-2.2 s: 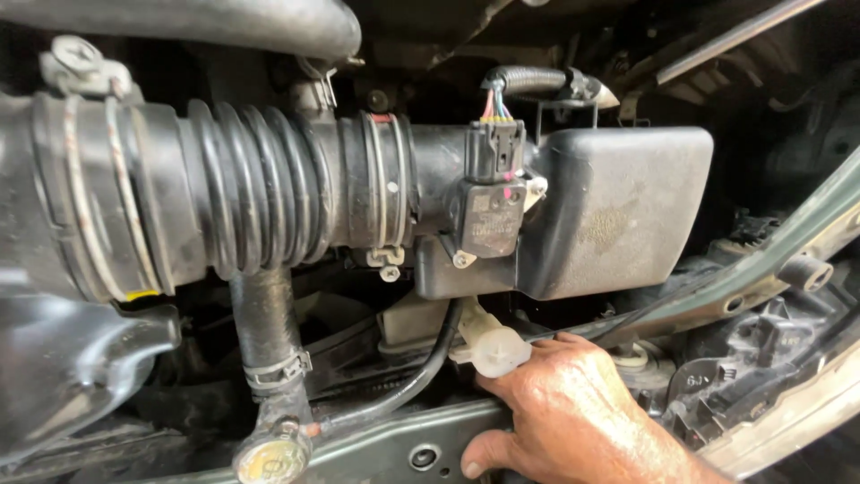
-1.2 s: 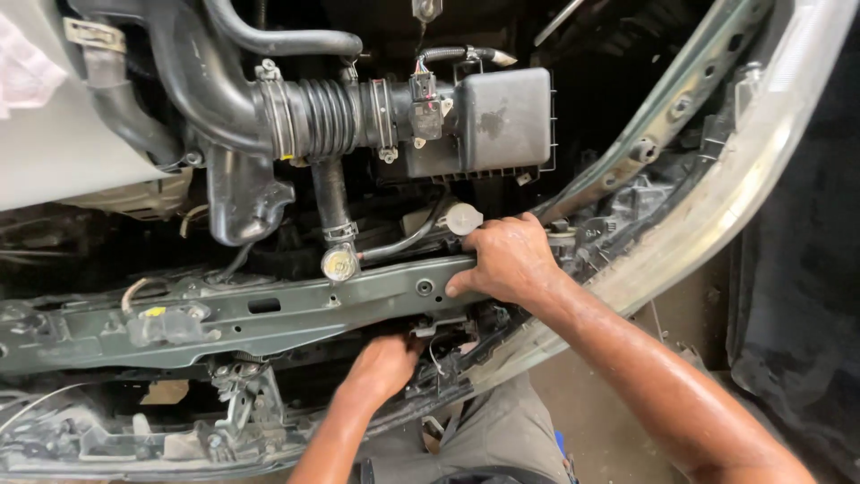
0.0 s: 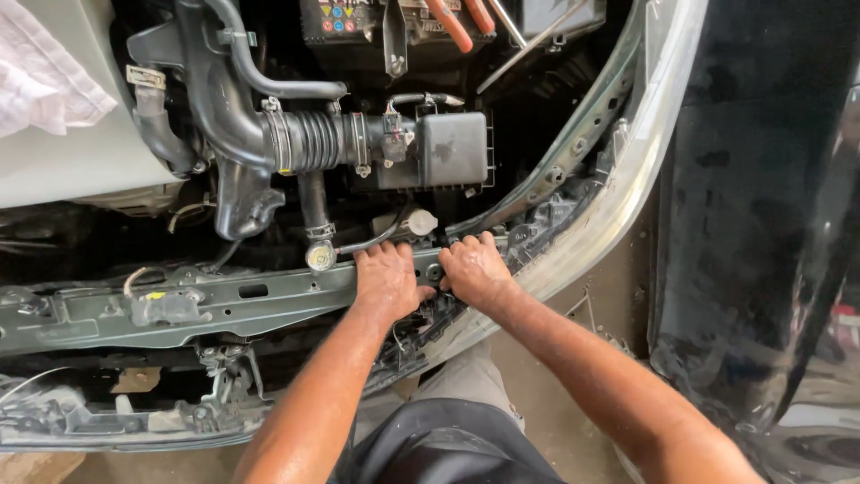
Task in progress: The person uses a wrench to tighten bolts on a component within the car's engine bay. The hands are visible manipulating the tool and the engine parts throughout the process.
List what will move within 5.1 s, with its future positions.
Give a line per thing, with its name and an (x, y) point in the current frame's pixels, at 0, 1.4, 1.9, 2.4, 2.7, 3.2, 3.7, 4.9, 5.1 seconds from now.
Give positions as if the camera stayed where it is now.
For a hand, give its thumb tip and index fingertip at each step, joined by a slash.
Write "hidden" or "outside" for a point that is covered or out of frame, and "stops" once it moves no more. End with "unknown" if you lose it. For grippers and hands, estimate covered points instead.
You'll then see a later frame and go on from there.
left hand: (433, 291)/(396, 251) (439, 289)/(410, 237) stops
right hand: (443, 285)/(452, 264) (453, 276)/(468, 244) (455, 264)/(464, 243) (464, 263)/(471, 256) (461, 270)/(456, 261) (455, 275)/(455, 268) (452, 275)/(455, 270) (490, 179)/(510, 158) (519, 86)/(533, 76)

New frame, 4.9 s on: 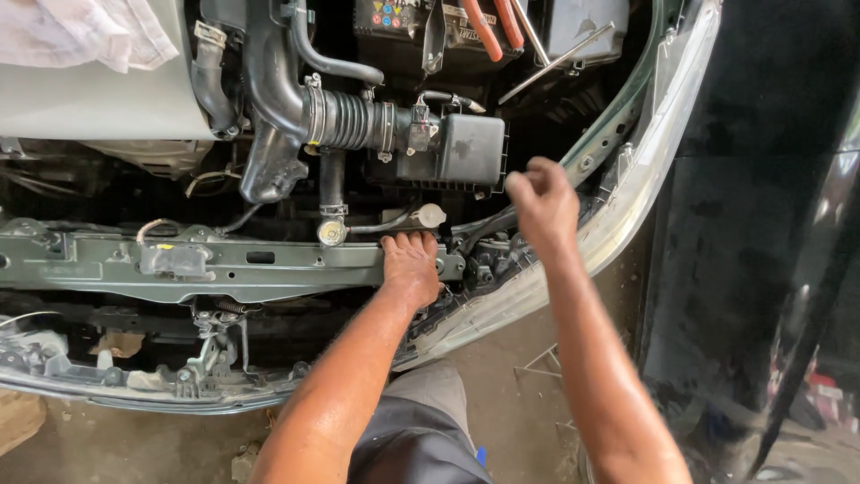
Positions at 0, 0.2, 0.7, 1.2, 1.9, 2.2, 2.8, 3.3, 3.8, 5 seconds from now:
metal T-handle socket wrench: (528, 30) (528, 30) (529, 22) outside (599, 220) (556, 318) (598, 192) (627, 148) (543, 353) (492, 278)
right hand: (508, 181)/(526, 166) (543, 102)/(555, 96) (554, 64)/(552, 84) (547, 48)/(534, 56) (663, 291)/(635, 278) (614, 373)/(600, 361) (647, 284)/(617, 274) (741, 224)/(721, 217) (532, 262)/(531, 246) (504, 179)/(516, 159)

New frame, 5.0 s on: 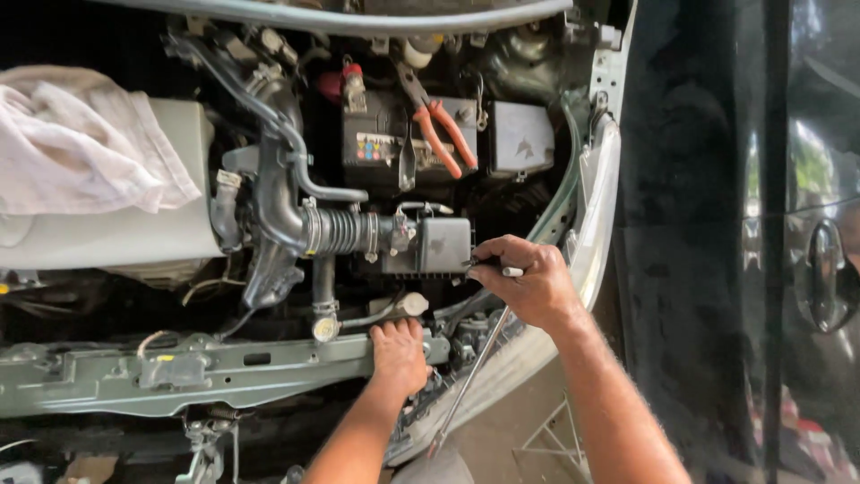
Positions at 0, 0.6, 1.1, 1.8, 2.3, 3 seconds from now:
metal T-handle socket wrench: (477, 370) (416, 131) (396, 101) (357, 103) (400, 169) (371, 220)
left hand: (431, 368)/(410, 320) (427, 384)/(405, 328) (427, 377)/(414, 336) (428, 359)/(421, 339) (429, 360)/(422, 337) (430, 349)/(424, 340)
right hand: (475, 275)/(482, 258) (414, 7)/(423, 1) outside outside (441, 119)/(455, 95) (387, 87)/(384, 77)

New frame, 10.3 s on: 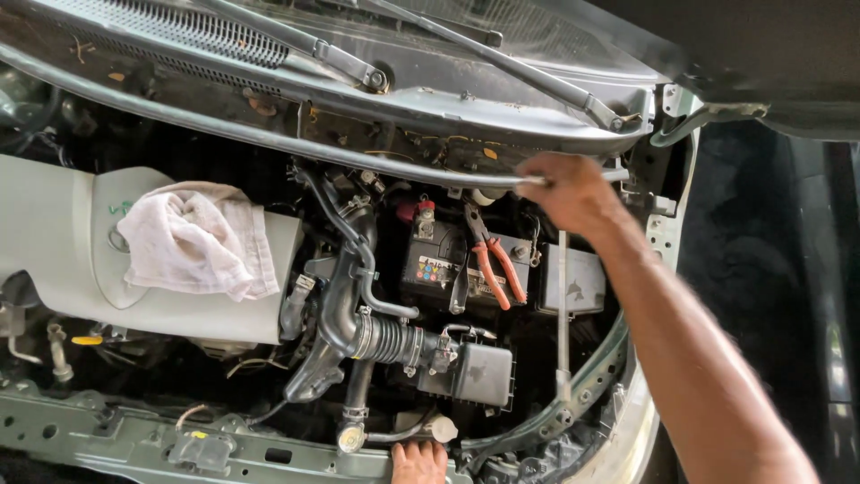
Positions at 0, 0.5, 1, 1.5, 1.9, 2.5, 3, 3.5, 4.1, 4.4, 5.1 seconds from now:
metal T-handle socket wrench: (563, 296) (488, 261) (508, 282) (533, 428) outside outside outside outside outside outside outside
left hand: (438, 467)/(433, 441) (437, 462)/(431, 442) (437, 450)/(432, 437) (449, 466)/(438, 413) (451, 456)/(439, 402) (453, 454)/(442, 400) (446, 456)/(438, 401) (444, 453)/(439, 398) (442, 447)/(440, 400) (448, 453)/(442, 397) (442, 445)/(442, 399)
right hand: (521, 185)/(522, 172) (468, 171)/(475, 159) (500, 194)/(501, 186) (508, 313)/(504, 309) (500, 440)/(500, 433) (482, 433)/(487, 427) (499, 435)/(505, 431) (478, 426)/(483, 425) (472, 430)/(479, 427) (508, 442)/(539, 457) outside

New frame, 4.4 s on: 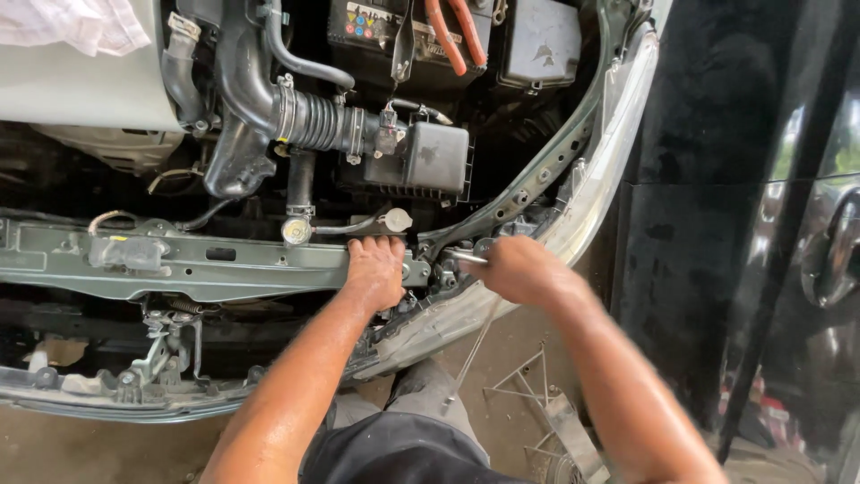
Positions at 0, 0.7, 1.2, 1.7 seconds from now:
metal T-handle socket wrench: (477, 343) (482, 309) (475, 305) (435, 302)
right hand: (460, 270)/(494, 283) (522, 347)/(516, 320) (513, 339)/(509, 315) (469, 341)/(465, 331)

